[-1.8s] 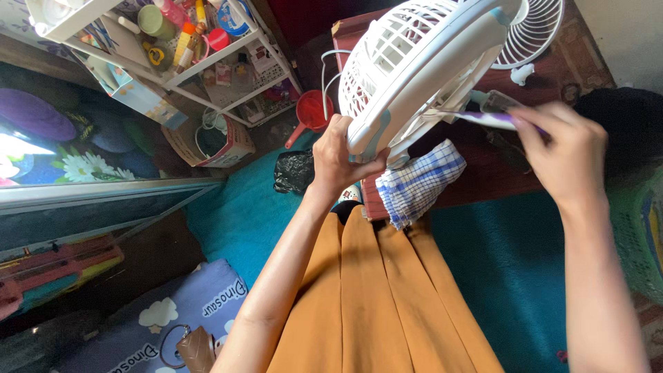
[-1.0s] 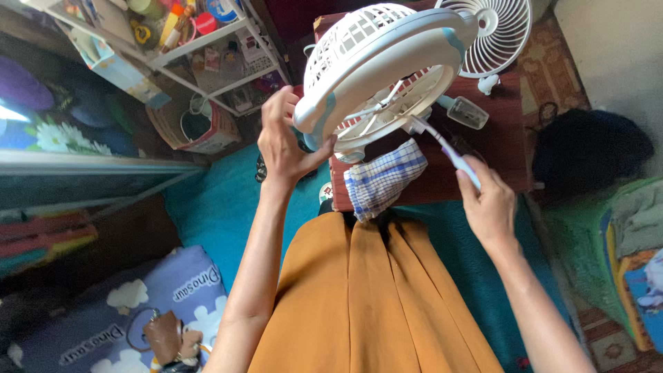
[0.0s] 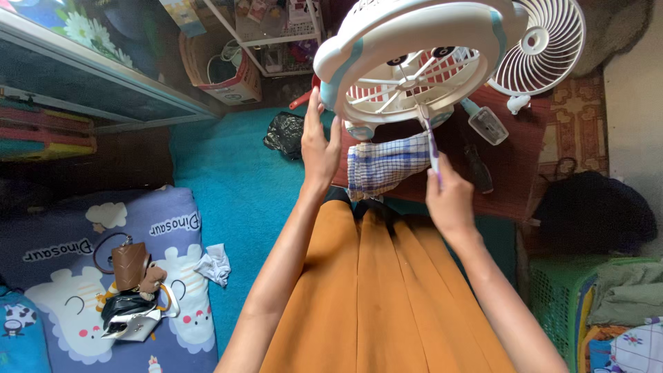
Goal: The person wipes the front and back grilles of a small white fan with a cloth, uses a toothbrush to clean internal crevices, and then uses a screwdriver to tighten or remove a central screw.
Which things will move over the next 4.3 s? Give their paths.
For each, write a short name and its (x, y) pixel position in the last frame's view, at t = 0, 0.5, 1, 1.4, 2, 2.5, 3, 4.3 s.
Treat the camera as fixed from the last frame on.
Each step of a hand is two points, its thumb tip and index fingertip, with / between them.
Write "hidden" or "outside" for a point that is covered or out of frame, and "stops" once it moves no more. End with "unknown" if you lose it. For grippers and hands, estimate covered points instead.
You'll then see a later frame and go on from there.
purple and white toothbrush: (432, 145) (422, 145) (381, 140) (455, 133) (440, 132) (424, 133) (384, 135) (395, 149)
right hand: (434, 170)/(439, 150) (429, 169)/(429, 149) (398, 161)/(397, 144) (477, 142)/(473, 127) (457, 145)/(460, 138) (449, 147)/(448, 142) (404, 148)/(402, 138) (415, 167)/(420, 162)

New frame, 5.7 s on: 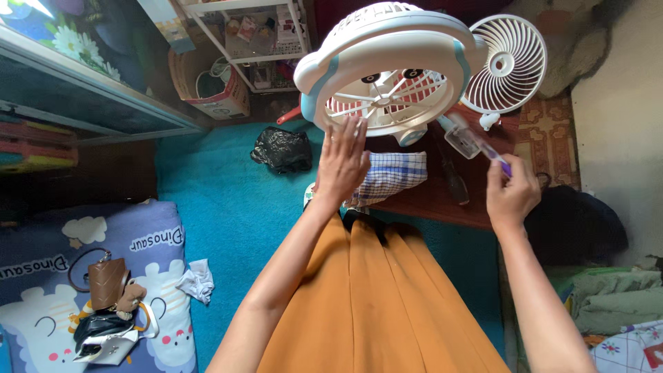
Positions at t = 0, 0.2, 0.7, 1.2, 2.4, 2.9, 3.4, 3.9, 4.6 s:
purple and white toothbrush: (487, 150) (525, 145) (497, 156) (388, 152) (298, 78) (273, 50) hidden hidden hidden
blue and white checked cloth: (392, 174) (392, 174) (392, 174) (392, 174) (392, 174) (392, 174) (392, 174) (392, 174) (341, 129)
left hand: (363, 149)/(358, 124) (380, 161)/(366, 125) (393, 172)/(384, 174) (388, 182)/(384, 164) (235, 106)/(246, 120) (229, 109)/(236, 116) (234, 78)/(235, 63) (197, 62)/(196, 52) (232, 30)/outside
right hand: (491, 161)/(496, 162) (523, 173)/(519, 175) (493, 181)/(497, 180) (402, 177)/(406, 171) (305, 87)/(305, 84) (290, 53)/(295, 34) (250, 79)/(227, 79) (236, 123)/(240, 116) (318, 132)/(332, 120)

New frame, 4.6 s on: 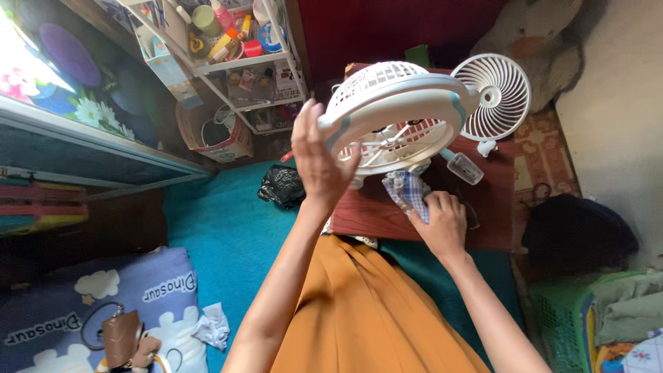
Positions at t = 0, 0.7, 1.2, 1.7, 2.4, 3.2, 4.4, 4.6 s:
small white and blue fan: (394, 119) (397, 153) (328, 234) (333, 239) (360, 238) (345, 189) (370, 180) (362, 162)
blue and white checked cloth: (410, 193) (507, 304) stops
left hand: (356, 138)/(318, 109) (342, 152)/(310, 135) (266, 215)/(290, 188) (274, 216)/(298, 194) (299, 209)/(325, 195) (324, 192)/(346, 180) (313, 175)/(329, 162) (311, 174)/(327, 161)
right hand: (410, 212)/(424, 199) (431, 189)/(445, 165) (380, 241)/(380, 233) (382, 240)/(386, 239) (394, 231)/(396, 242) (456, 237)/(423, 188) (498, 185)/(530, 122) (522, 182)/(541, 120)

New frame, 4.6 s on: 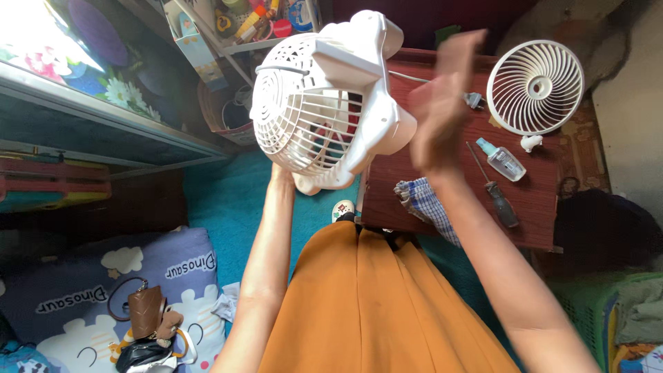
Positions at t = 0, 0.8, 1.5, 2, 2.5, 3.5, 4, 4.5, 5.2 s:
small white and blue fan: (326, 104) (287, 101) (312, 90) (318, 90) (346, 97) (483, 88) (485, 101) (544, 103) (540, 114)
blue and white checked cloth: (427, 205) (405, 132) (366, 157) (416, 99) (474, 154) (568, 185) (568, 185) (592, 186) (585, 182)
left hand: (282, 120)/(298, 109) (261, 133)/(276, 124) (264, 118)/(280, 112) (268, 113)/(284, 109) (279, 103)/(292, 102) (469, 25)/(434, 40) (516, 30)/(470, 31) (510, 66)/(480, 31) (408, 130)/(401, 94)
right hand: (443, 79)/(471, 31) (390, 156)/(394, 135) (370, 154)/(370, 156) (408, 123)/(413, 106) (438, 182)/(445, 158) (465, 152)/(472, 136) (491, 145)/(491, 133) (533, 143)/(511, 144) (535, 179)/(553, 157)

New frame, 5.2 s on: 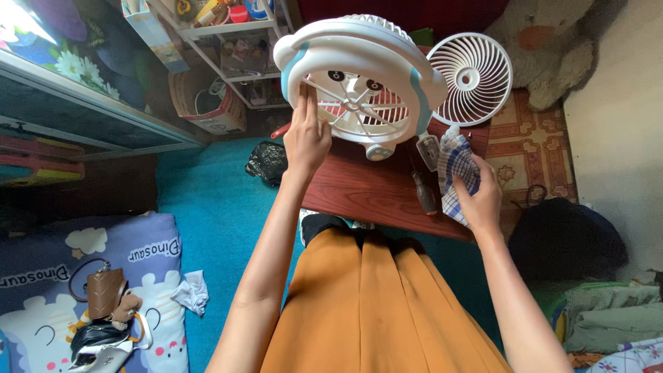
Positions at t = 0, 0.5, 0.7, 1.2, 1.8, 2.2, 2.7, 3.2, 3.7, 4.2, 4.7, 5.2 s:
blue and white checked cloth: (457, 174) (458, 177) (461, 167) (446, 187) (366, 196) (351, 178) (363, 210) stops
small white plastic knob: (453, 132) (453, 132) (453, 132) (453, 132) (453, 132) (453, 132) (453, 132) (453, 132) (453, 132) (459, 177) (414, 214) (386, 256)
left hand: (322, 120)/(308, 82) (325, 108)/(320, 107) (327, 113)/(323, 109) (363, 180)/(370, 167) (368, 196)/(352, 166) (364, 199)/(343, 165) (371, 211)/(367, 201) (391, 229)/(388, 224) (373, 248)/(367, 236) (360, 244)/(355, 232) (376, 200)/(386, 189) (380, 238)/(388, 243)
right hand: (455, 178)/(472, 156) (473, 172)/(485, 159) (456, 189)/(483, 159) (449, 199)/(469, 184) (366, 227)/(390, 202) (410, 248)/(424, 232) (443, 244)/(440, 238) (429, 239)/(434, 234) (440, 219)/(448, 215) (459, 179)/(463, 165) (420, 211)/(420, 201) (393, 267)/(385, 267)

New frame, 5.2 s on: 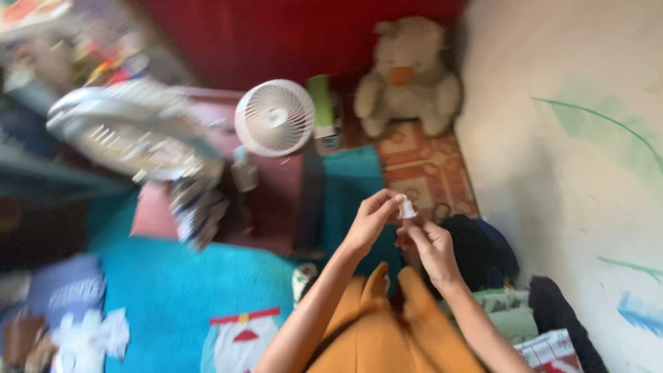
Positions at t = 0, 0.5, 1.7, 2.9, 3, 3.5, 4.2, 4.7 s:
small white and blue fan: (133, 133) (133, 133) (133, 133) (133, 133) (133, 133) (133, 133) outside outside
blue and white checked cloth: (197, 209) (197, 209) (197, 209) (197, 209) (197, 209) (197, 209) (450, 108) (472, 38)
small white plastic knob: (406, 208) (294, 167) (324, 123) (204, 45) (191, 38) (314, 69) (465, 67) outside
left hand: (397, 195)/(404, 200) (284, 163)/(298, 154) (363, 143)/(355, 132) (340, 112)/(341, 114) (339, 111)/(337, 109) (285, 102)/(252, 83) (291, 66)/(278, 56) (297, 66)/(294, 67)
right hand: (411, 223)/(402, 225) (362, 161)/(369, 144) (380, 140)/(378, 131) (355, 109)/(355, 98) (355, 108)/(364, 102) (417, 124)/(426, 112) (465, 118)/(491, 110) (489, 38)/(504, 30)

